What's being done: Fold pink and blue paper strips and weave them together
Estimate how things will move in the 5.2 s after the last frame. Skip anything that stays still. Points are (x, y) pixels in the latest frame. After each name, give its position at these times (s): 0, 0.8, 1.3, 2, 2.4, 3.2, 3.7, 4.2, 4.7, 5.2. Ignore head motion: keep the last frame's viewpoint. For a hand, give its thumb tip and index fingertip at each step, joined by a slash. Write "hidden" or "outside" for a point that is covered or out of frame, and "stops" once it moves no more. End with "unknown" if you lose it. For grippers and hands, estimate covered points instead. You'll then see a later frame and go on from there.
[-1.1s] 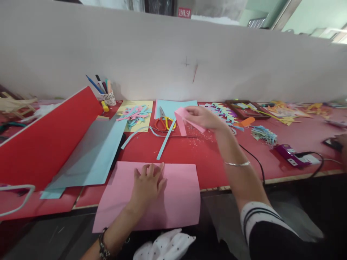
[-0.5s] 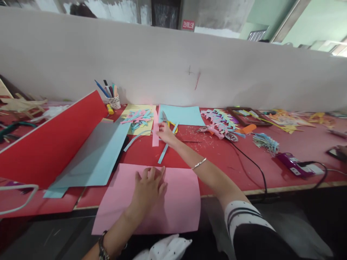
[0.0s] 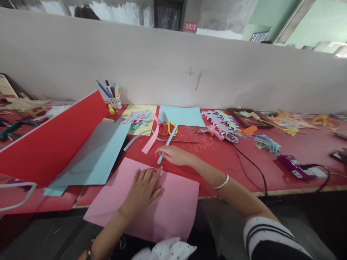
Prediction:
pink paper sheet: (147, 200) (173, 150) (169, 159) (172, 159) (172, 158) (170, 158) (171, 158) (171, 158) (171, 159) (165, 160)
left hand: (161, 185)/(162, 168) (182, 195)/(180, 170) (151, 181)/(162, 181) (153, 183)/(155, 183) (149, 180)/(147, 185) (150, 178)/(144, 185) (142, 179)/(135, 186) (139, 181)/(135, 184) (138, 182)/(135, 185) (168, 180)/(166, 181)
right hand: (164, 157)/(157, 155) (190, 159)/(189, 147) (178, 185)/(176, 178) (162, 185)/(161, 186) (160, 181)/(163, 185) (160, 177)/(165, 181) (160, 177)/(165, 181) (162, 179)/(168, 181) (179, 176)/(183, 181) (175, 177)/(178, 182)

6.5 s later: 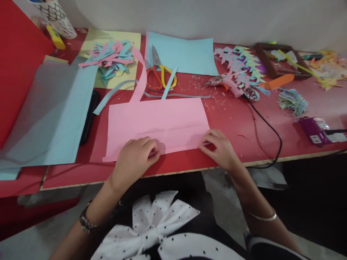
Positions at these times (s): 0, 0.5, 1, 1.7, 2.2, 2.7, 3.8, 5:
left hand: (158, 150)/(151, 155) (181, 148)/(175, 149) (178, 148)/(171, 150) (174, 149)/(167, 151) (173, 150)/(167, 152) (168, 152)/(162, 153) (151, 154)/(143, 155) (113, 157)/(120, 154)
right hand: (199, 144)/(202, 148) (205, 145)/(204, 149) (203, 143)/(206, 148) (204, 142)/(208, 147) (211, 141)/(213, 146) (207, 143)/(203, 140) (175, 146)/(178, 150) (150, 153)/(156, 151)

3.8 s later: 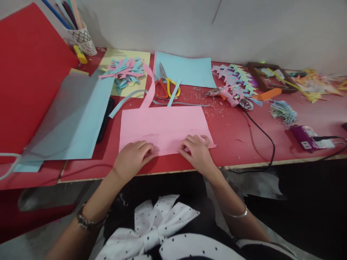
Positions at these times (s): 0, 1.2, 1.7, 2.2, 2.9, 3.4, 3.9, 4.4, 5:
pink paper sheet: (164, 131) (166, 131) (165, 131) (166, 131) (172, 129) (169, 143) (171, 137) (171, 137) (177, 150)
left hand: (157, 153)/(149, 155) (125, 154)/(129, 154) (124, 155)/(128, 154) (119, 157)/(125, 155) (163, 151)/(164, 151) (162, 145)/(155, 147) (142, 140)/(136, 143) (155, 141)/(151, 141) (126, 136)/(123, 147)
right hand: (178, 148)/(182, 151) (156, 153)/(162, 151) (195, 147)/(198, 147) (214, 143)/(213, 145) (180, 155)/(176, 150) (178, 141)/(178, 147) (228, 129)/(223, 137) (189, 136)/(185, 137) (216, 143)/(210, 146)

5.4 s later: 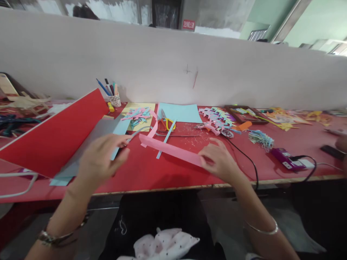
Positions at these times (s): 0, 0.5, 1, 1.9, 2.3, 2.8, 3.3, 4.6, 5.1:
pink paper sheet: (173, 151) (171, 162) (155, 164) (178, 162) (167, 153) (168, 157) (164, 156) (163, 160) (179, 167)
left hand: (129, 149)/(132, 142) (169, 155)/(165, 163) (152, 159)/(148, 164) (115, 144)/(115, 154) (158, 173)/(160, 165) (161, 177)/(161, 176) (154, 172)/(153, 173) (139, 182)/(136, 187) (195, 231)/(190, 216)
right hand: (201, 155)/(201, 161) (179, 157)/(180, 163) (209, 146)/(206, 153) (201, 145)/(203, 153) (181, 169)/(177, 173) (169, 176)/(171, 176) (167, 171)/(168, 174) (195, 168)/(191, 171) (204, 146)/(205, 147)

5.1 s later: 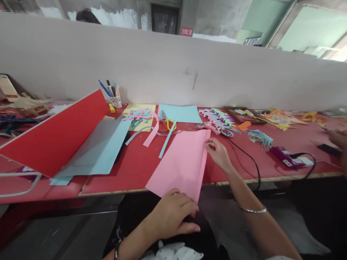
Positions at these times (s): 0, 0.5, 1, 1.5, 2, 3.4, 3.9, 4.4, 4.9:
pink paper sheet: (182, 165) (212, 172) (197, 183) (189, 184) (185, 186) (178, 179) stops
left hand: (201, 228)/(194, 213) (163, 173)/(167, 162) (159, 159)/(158, 153) (156, 157)/(151, 166) (155, 159)/(154, 159) (145, 165)/(143, 160) (145, 166)/(142, 159) stops
right hand: (206, 144)/(206, 145) (204, 140)/(203, 140) (176, 157)/(175, 162) (158, 165)/(156, 159) (157, 157)/(157, 158) (164, 158)/(164, 153) (144, 154)/(147, 156) (145, 152)/(148, 154) (145, 152)/(150, 153)

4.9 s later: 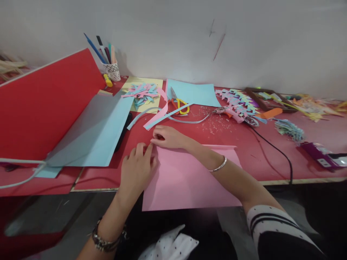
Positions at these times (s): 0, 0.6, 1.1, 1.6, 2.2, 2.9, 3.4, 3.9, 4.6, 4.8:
left hand: (151, 157)/(150, 145) (151, 157)/(151, 144) (152, 157)/(151, 144) (150, 157)/(150, 144) (151, 157)/(151, 144) (150, 157)/(150, 144) (150, 156)/(149, 144) (168, 157)/(173, 149) (178, 158)/(178, 147) (180, 158)/(180, 147)
right hand: (152, 140)/(159, 141) (154, 137)/(160, 142) (159, 140)/(166, 145) (165, 141)/(173, 143) (170, 137)/(176, 143) (173, 142)/(174, 144) (178, 137)/(185, 141) (182, 144)/(185, 144) (186, 139)/(192, 143) (187, 143)/(195, 145)

